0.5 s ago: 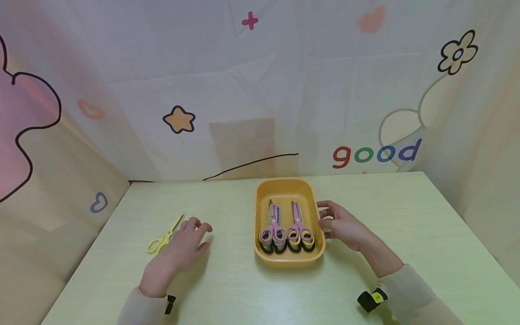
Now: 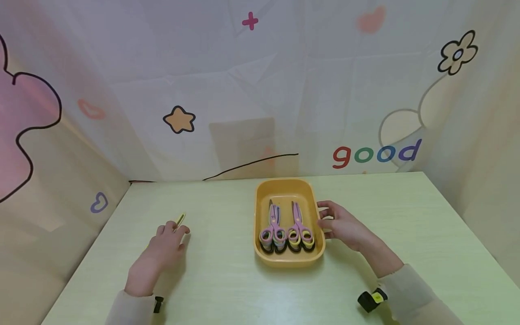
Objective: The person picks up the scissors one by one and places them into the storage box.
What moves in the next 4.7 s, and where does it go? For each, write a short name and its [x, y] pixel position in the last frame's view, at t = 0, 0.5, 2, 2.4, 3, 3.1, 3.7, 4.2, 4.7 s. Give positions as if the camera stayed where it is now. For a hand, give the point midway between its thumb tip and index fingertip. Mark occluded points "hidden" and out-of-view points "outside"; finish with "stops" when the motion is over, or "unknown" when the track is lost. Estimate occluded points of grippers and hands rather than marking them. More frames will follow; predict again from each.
yellow scissors: [171, 231] [170, 232] [201, 226] [202, 227] [205, 225] [208, 223] [223, 214] [236, 210] [250, 206]
left hand: [196, 234] [187, 235] [215, 231] [213, 235] [218, 234] [220, 232] [236, 222] [248, 219] [261, 217]

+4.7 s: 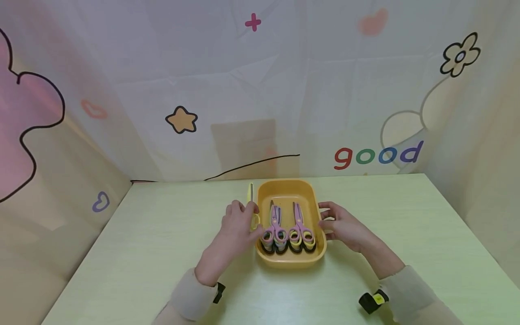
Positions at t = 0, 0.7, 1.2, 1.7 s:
yellow scissors: [251, 207] [276, 205] [276, 217] hidden
left hand: [263, 217] [285, 219] [286, 226] unknown

